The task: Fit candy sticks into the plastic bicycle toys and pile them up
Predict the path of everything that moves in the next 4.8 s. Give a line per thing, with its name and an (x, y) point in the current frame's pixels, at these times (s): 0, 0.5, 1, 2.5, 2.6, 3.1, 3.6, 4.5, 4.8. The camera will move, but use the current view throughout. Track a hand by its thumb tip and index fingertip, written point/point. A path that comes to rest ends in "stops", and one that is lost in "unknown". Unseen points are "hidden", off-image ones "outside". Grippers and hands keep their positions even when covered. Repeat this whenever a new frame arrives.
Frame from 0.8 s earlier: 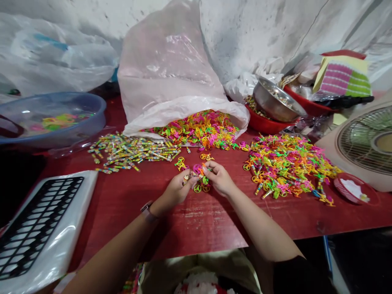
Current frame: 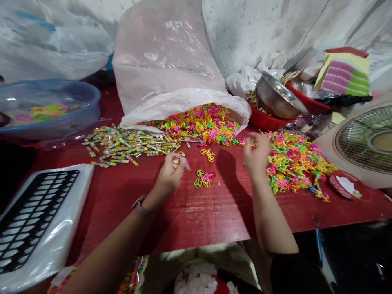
orange toy bicycle with yellow wheels: (208, 154) (206, 157) (201, 166) hidden hidden hidden hidden hidden hidden
pink toy bicycle with lime wheels: (205, 175) (205, 175) hidden (207, 172) (206, 166) (204, 159) (201, 166) (221, 151) hidden
bunch of wrapped candy sticks: (176, 163) (186, 169) (187, 171) (183, 168) (187, 171) (184, 171) (193, 175) (186, 170) (179, 165)
left hand: (185, 158)/(181, 157) (197, 166)/(195, 166) (199, 169)/(196, 176) (193, 166)/(191, 166) (196, 170)/(193, 171) (198, 169)/(193, 168) (202, 175)/(199, 182) (194, 166)/(196, 171) (190, 163)/(185, 164)
right hand: (248, 139)/(249, 137) (207, 157)/(209, 156) (204, 163)/(204, 164) (205, 174)/(210, 170) (204, 169)/(208, 163) (204, 162)/(205, 161) (204, 163)/(205, 163) (225, 152)/(229, 151) (255, 142)/(260, 137)

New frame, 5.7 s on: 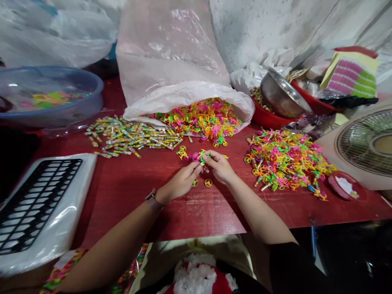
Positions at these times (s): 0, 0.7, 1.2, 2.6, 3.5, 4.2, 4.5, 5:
yellow-wheeled toy bicycle: (183, 153) (183, 153) (183, 153) (200, 156) (200, 156) hidden hidden hidden
wrapped candy stick: hidden hidden (161, 143) (193, 161) (194, 161) hidden hidden hidden
bunch of wrapped candy sticks: hidden hidden hidden hidden hidden (147, 147) (156, 146) (183, 154)
left hand: (202, 167)/(206, 169) (200, 166)/(198, 174) (167, 145)/(167, 141) (196, 163)/(193, 166) (196, 163)/(194, 166) (155, 150)/(149, 150) (164, 145)/(150, 147) (191, 156)/(187, 159)
right hand: (204, 157)/(204, 160) (200, 159)/(200, 162) (265, 133)/(279, 129) (202, 156)/(203, 159) (197, 157)/(204, 160) (224, 150)/(227, 152) (214, 164)/(218, 156) (212, 153)/(214, 148)

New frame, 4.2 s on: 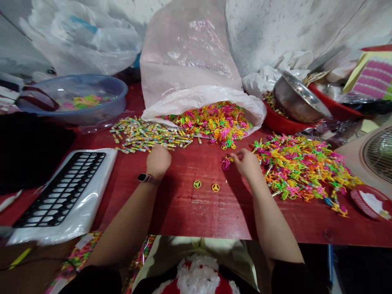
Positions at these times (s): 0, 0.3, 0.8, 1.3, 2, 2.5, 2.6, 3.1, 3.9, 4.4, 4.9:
pink toy bicycle with yellow wheels: (227, 162) (226, 161) (222, 158) (210, 159) (209, 160) (208, 161) (209, 160) hidden hidden hidden hidden
green toy bicycle with yellow wheels: hidden hidden hidden hidden hidden hidden hidden hidden (219, 153) (220, 158) (208, 161)
bunch of wrapped candy sticks: (160, 146) (168, 146) (192, 154) (199, 164) (197, 163) (197, 163) (197, 160) (196, 157) (200, 163) (202, 164) (199, 166)
left hand: (167, 149)/(162, 149) (175, 145)/(163, 146) (199, 156)/(196, 160) (213, 169)/(207, 168) (213, 170)/(207, 169) (211, 166)/(206, 169) (210, 164)/(205, 170) (205, 155)/(202, 161) (207, 161)/(206, 169) stops
right hand: (232, 153)/(236, 155) (222, 166)/(226, 159) (220, 155)/(222, 151) (214, 159)/(213, 160) (213, 162)/(212, 162) (207, 162)/(213, 166) (206, 160)/(212, 165) (275, 142)/(285, 138) (220, 158)/(223, 154) (220, 157)/(219, 155) (206, 161)/(213, 157)

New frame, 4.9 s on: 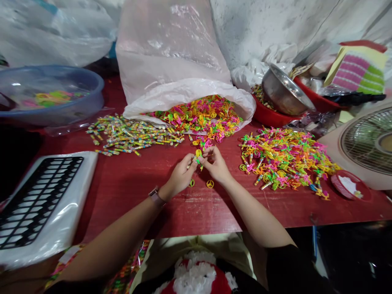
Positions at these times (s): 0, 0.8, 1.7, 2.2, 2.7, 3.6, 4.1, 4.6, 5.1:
green and orange toy bicycle: hidden hidden hidden (214, 153) (223, 148) (203, 161) (202, 163) (203, 158) hidden
bunch of wrapped candy sticks: (190, 164) (191, 167) (193, 169) (179, 156) (192, 157) (197, 166) (197, 166) (197, 162) hidden
left hand: (199, 161)/(198, 163) (201, 164)/(202, 169) (202, 165)/(200, 175) (190, 150)/(185, 153) (196, 158)/(198, 157) (201, 167)/(202, 171) (201, 167)/(201, 172) (199, 162)/(200, 165) (154, 145)/(149, 136)
right hand: (198, 158)/(204, 154) (205, 155)/(205, 155) (200, 156)/(202, 161) (255, 136)/(262, 132) (217, 148)/(222, 152) (199, 160)/(203, 161) (202, 159)/(204, 161) (202, 154)/(205, 156) (260, 139)/(266, 133)

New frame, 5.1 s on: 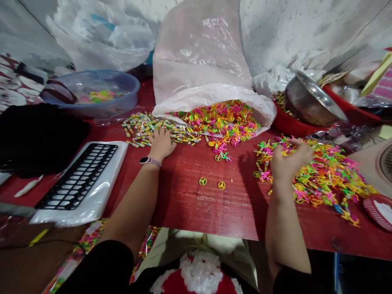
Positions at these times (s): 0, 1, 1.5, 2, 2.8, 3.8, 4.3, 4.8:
green and pink toy bicycle: (223, 154) (221, 159) (222, 157) (221, 167) (222, 164) (265, 147) hidden hidden
orange and pink toy bicycle: hidden hidden (217, 147) (217, 147) (217, 147) (217, 147) (214, 150) (219, 162)
bunch of wrapped candy sticks: (161, 131) (198, 153) (200, 155) (201, 156) (204, 160) (195, 151) (197, 159) (197, 157)
left hand: (174, 143)/(170, 134) (209, 150)/(205, 154) (210, 153)/(209, 155) (213, 155)/(206, 156) (216, 165)/(212, 166) (205, 149)/(201, 149) (206, 154)/(201, 152) (206, 151)/(203, 153)
right hand: (279, 146)/(287, 141) (225, 153)/(219, 155) (221, 157)/(221, 154) (217, 172)/(220, 171) (223, 163)/(221, 164) (265, 149)/(268, 147) (218, 159)/(217, 154) (219, 162)/(222, 156)

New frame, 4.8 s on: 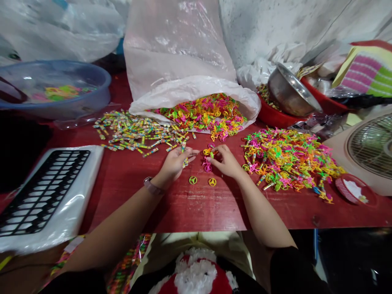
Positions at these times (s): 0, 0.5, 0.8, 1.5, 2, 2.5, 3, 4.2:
bunch of wrapped candy sticks: (184, 155) (184, 153) (187, 153) (193, 155) (196, 158) (196, 160) (194, 160) (189, 156)
left hand: (194, 149)/(190, 151) (191, 146)/(192, 152) (193, 146)/(193, 154) (199, 153)/(197, 158) (208, 162)/(205, 161) (209, 168)/(202, 169) (206, 165)/(199, 169) (203, 158)/(197, 159)
right hand: (208, 158)/(211, 152) (214, 151)/(214, 150) (229, 141)/(231, 140) (217, 148)/(220, 139) (205, 157)/(206, 154) (211, 158)/(208, 156) (211, 160)/(209, 159) (206, 155)/(209, 155)

